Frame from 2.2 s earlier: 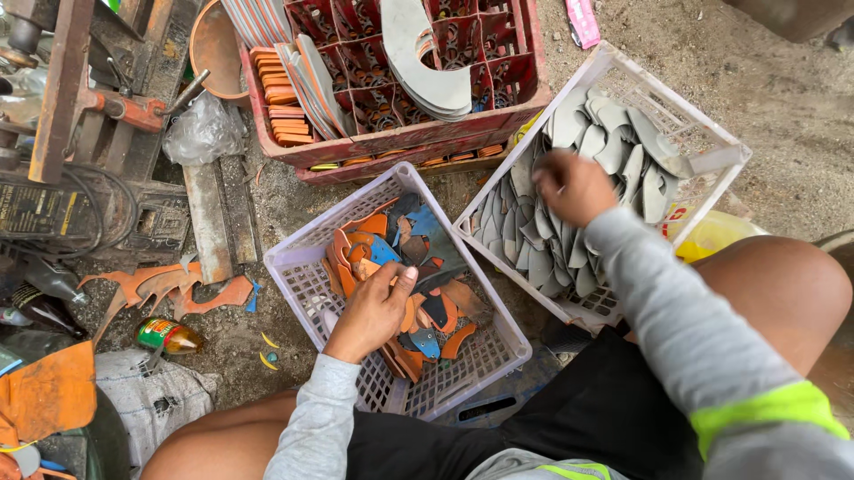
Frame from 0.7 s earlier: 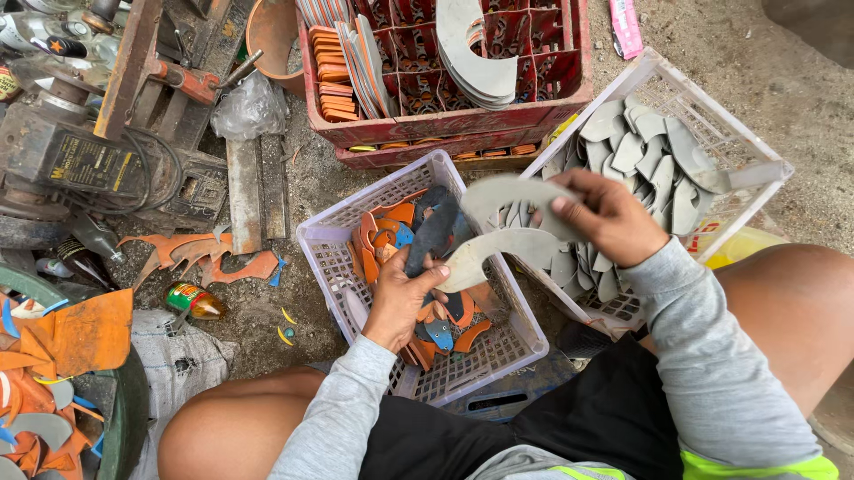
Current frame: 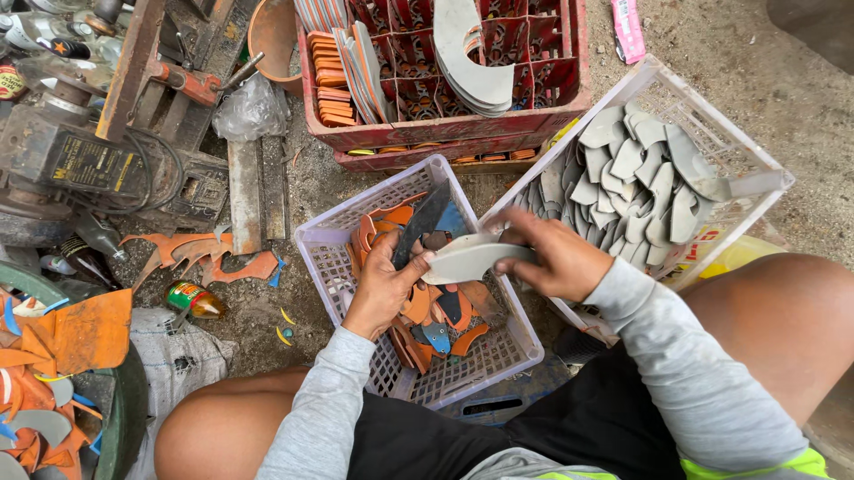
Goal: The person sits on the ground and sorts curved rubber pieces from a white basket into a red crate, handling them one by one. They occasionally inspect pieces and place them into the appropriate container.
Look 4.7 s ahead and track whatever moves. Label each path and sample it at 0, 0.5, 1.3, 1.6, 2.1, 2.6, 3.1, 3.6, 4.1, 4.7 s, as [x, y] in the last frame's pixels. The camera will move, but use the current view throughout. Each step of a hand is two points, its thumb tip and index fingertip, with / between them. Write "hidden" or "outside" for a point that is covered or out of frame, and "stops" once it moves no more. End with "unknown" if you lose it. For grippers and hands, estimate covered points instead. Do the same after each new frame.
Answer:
gray curved rubber pieces: [478, 256] [481, 249] [474, 255] [466, 247] [445, 260] [421, 253] [427, 258] [437, 220] [460, 25] [467, 26]
dark curved rubber piece: [422, 223] [400, 245] [468, 275] [450, 243] [442, 263] [418, 256] [419, 263] hidden hidden hidden
left hand: [432, 256]/[423, 249] [398, 238]/[409, 247] [471, 285]/[451, 245] [424, 248]/[406, 234] [446, 250]/[431, 228] [390, 226]/[400, 212] [382, 225]/[394, 205] [371, 203]/[389, 184] [369, 212]/[384, 197] [378, 216]/[389, 204]
right hand: [503, 264]/[492, 230] [485, 254]/[493, 245] [477, 250]/[486, 249] [466, 253]/[481, 244] [454, 281]/[454, 253] [455, 277]/[431, 255] [447, 301]/[427, 253] [464, 269]/[443, 214] [476, 88]/[466, 39] [485, 102]/outside

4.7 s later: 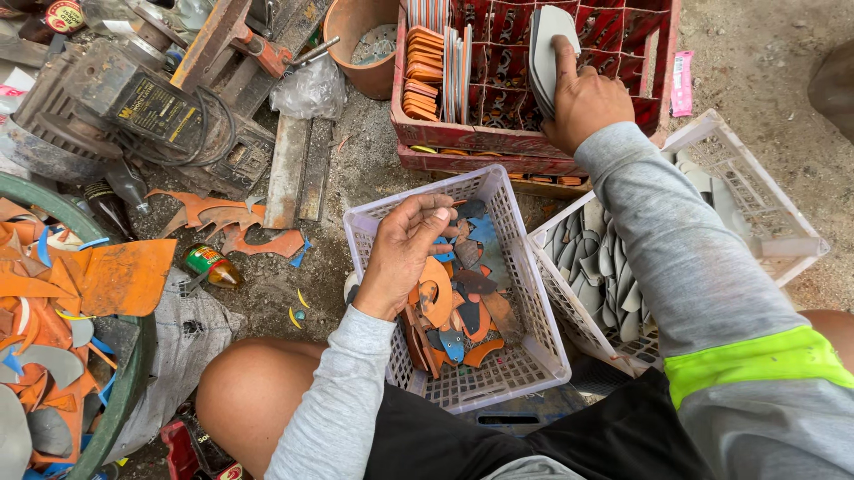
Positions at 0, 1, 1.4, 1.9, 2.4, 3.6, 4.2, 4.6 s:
gray curved rubber pieces: [550, 53] [518, 41] [508, 40] [506, 46] [520, 68] stops
gray curved rubber pieces: hidden hidden hidden hidden hidden [608, 279] [505, 285] [506, 229]
left hand: [443, 213]/[451, 204] [465, 226]/[466, 210] [474, 237]/[474, 217] [461, 230]/[459, 210] [413, 256]/[410, 256] [539, 288]/[536, 264] [484, 262]/[506, 290] [505, 264]/[493, 235]
right hand: [549, 126]/[566, 30] [516, 107]/[530, 13] [503, 117]/[515, 20] [491, 113]/[524, 3] [564, 318]/[559, 279] [642, 250]/[636, 242] [637, 183]/[651, 173] [703, 192]/[709, 194]

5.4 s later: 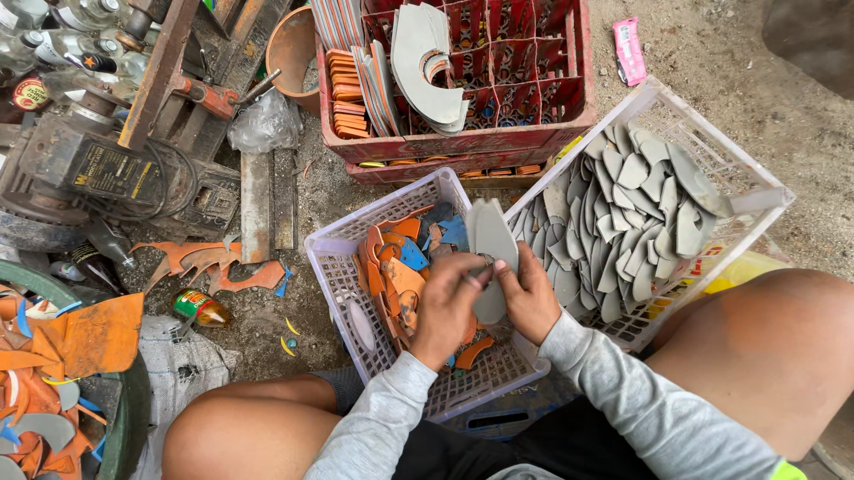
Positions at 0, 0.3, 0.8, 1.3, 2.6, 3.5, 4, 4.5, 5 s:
gray curved rubber pieces: [490, 253] [444, 269] [438, 268] [439, 279] [304, 284] [325, 286] [398, 287] [452, 311] [458, 308]
dark curved rubber piece: hidden hidden hidden hidden hidden [449, 285] [458, 264] [458, 292] [475, 283]
left hand: [480, 273]/[475, 251] [426, 250]/[423, 226] [395, 242]/[403, 247] [395, 250]/[407, 236] [279, 266]/[270, 240] [318, 267]/[310, 240] [385, 250]/[375, 236] [426, 263]/[433, 259] [438, 270]/[435, 250]
right hand: [496, 261]/[495, 249] [465, 299]/[459, 266] [518, 242]/[517, 248] [458, 298]/[453, 277] [465, 311]/[480, 313] [452, 251]/[458, 249] [476, 255]/[465, 261] [465, 300]/[479, 297] [476, 276]/[486, 262]

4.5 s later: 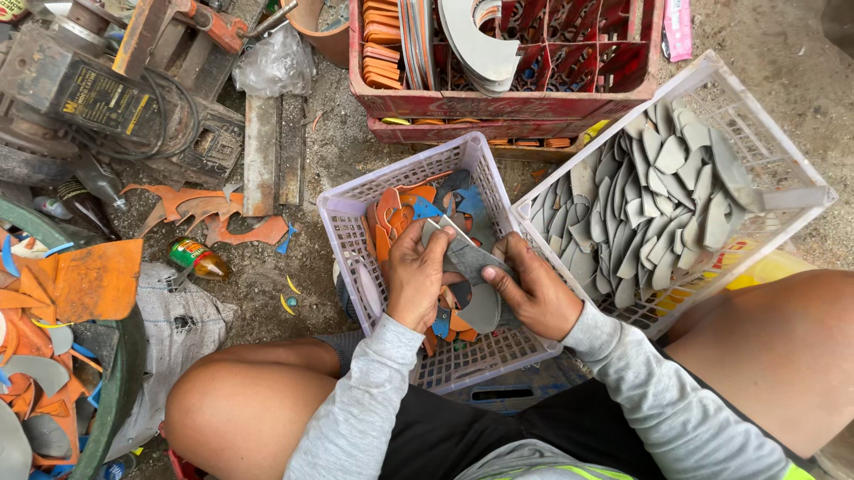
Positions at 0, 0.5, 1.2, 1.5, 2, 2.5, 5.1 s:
gray curved rubber pieces: [470, 283] [473, 280] [462, 272] [440, 254] [440, 253] [354, 247] hidden
dark curved rubber piece: [478, 264] [495, 256] [465, 249] [445, 251] [406, 255] [359, 259] hidden
left hand: [447, 231]/[454, 227] [458, 239]/[454, 218] [448, 226]/[457, 216] [404, 210]/[421, 199] [411, 207]/[430, 189] [298, 204]/[310, 175] outside
right hand: [486, 273]/[498, 271] [499, 249]/[509, 235] [471, 265]/[469, 231] [470, 286]/[466, 249] [452, 324]/[451, 275] [471, 258]/[474, 252] [498, 272]/[495, 251]

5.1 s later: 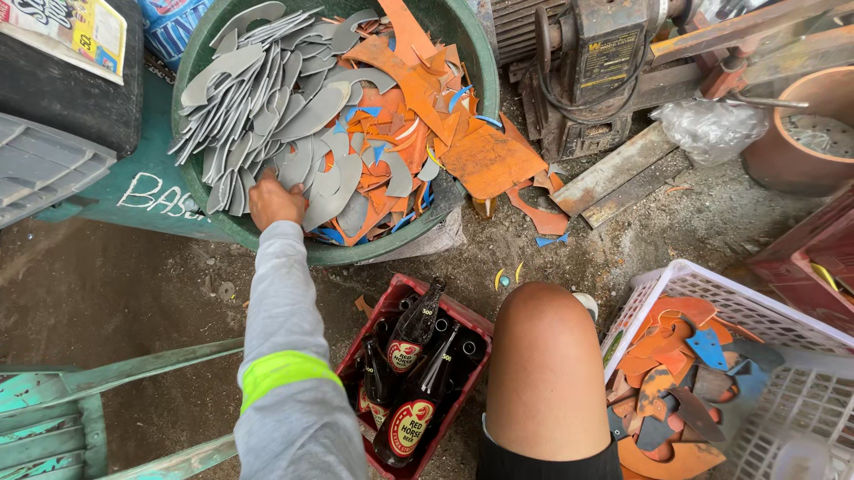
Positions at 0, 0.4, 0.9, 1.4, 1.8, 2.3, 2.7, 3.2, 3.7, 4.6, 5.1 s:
single gray curved rubber piece: [330, 191] [370, 167] [847, 478] [835, 464] [757, 447] [821, 440] [733, 398] [763, 426] [760, 430] [765, 416] [741, 370]
orange curved rubber piece: hidden hidden hidden hidden hidden [651, 306] [711, 419] [738, 425] [738, 428] outside [766, 433]
left hand: [300, 187]/[277, 175] [308, 182]/[311, 187] [846, 434]/[845, 404] [675, 322]/[673, 315] [629, 332]/[620, 334] [652, 328]/[634, 314] [696, 366]/[693, 378] [751, 373]/[781, 370] [738, 361]/[765, 358] [771, 417]/[776, 418] [720, 350]/[745, 334]
right hand: [725, 468]/[741, 449] [727, 441]/[743, 411] outside outside outside/[775, 473] [827, 477]/[821, 462] [747, 477]/[783, 427] [739, 474]/[768, 431] outside/[772, 442] [790, 472]/[785, 442] [778, 472]/[764, 435]

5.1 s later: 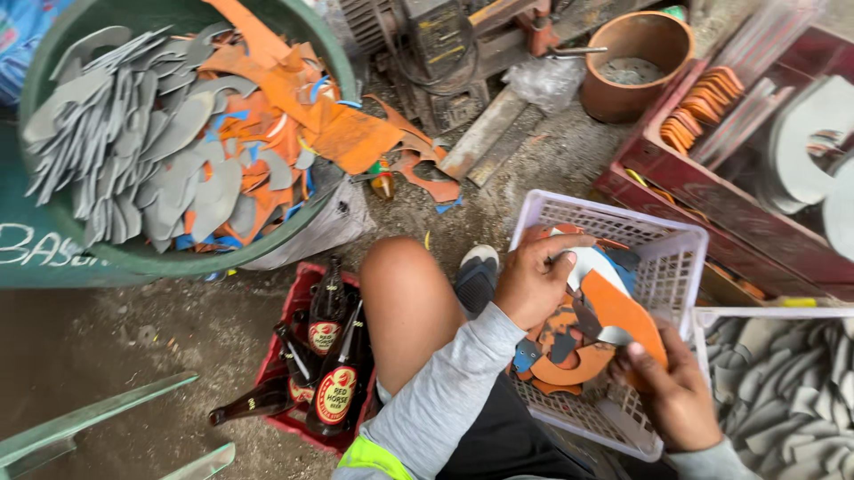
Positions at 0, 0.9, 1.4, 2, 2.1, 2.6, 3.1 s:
single gray curved rubber piece: [594, 271] [227, 190] hidden hidden hidden hidden hidden
orange curved rubber piece: [624, 317] [626, 321] [656, 307] [554, 216] [551, 221] [547, 231] [575, 266]
left hand: [571, 258]/[587, 240] [254, 178]/[266, 170] [654, 280]/[658, 274] [550, 178]/[554, 165] [549, 183]/[553, 170] [552, 192]/[551, 180] [597, 243]/[598, 226]
right hand: [636, 345]/[625, 320] [645, 348]/[634, 342] [663, 360]/[666, 339] [747, 346]/[741, 342] [695, 340]/[691, 337] [555, 302]/[559, 285] [563, 324]/[570, 305]

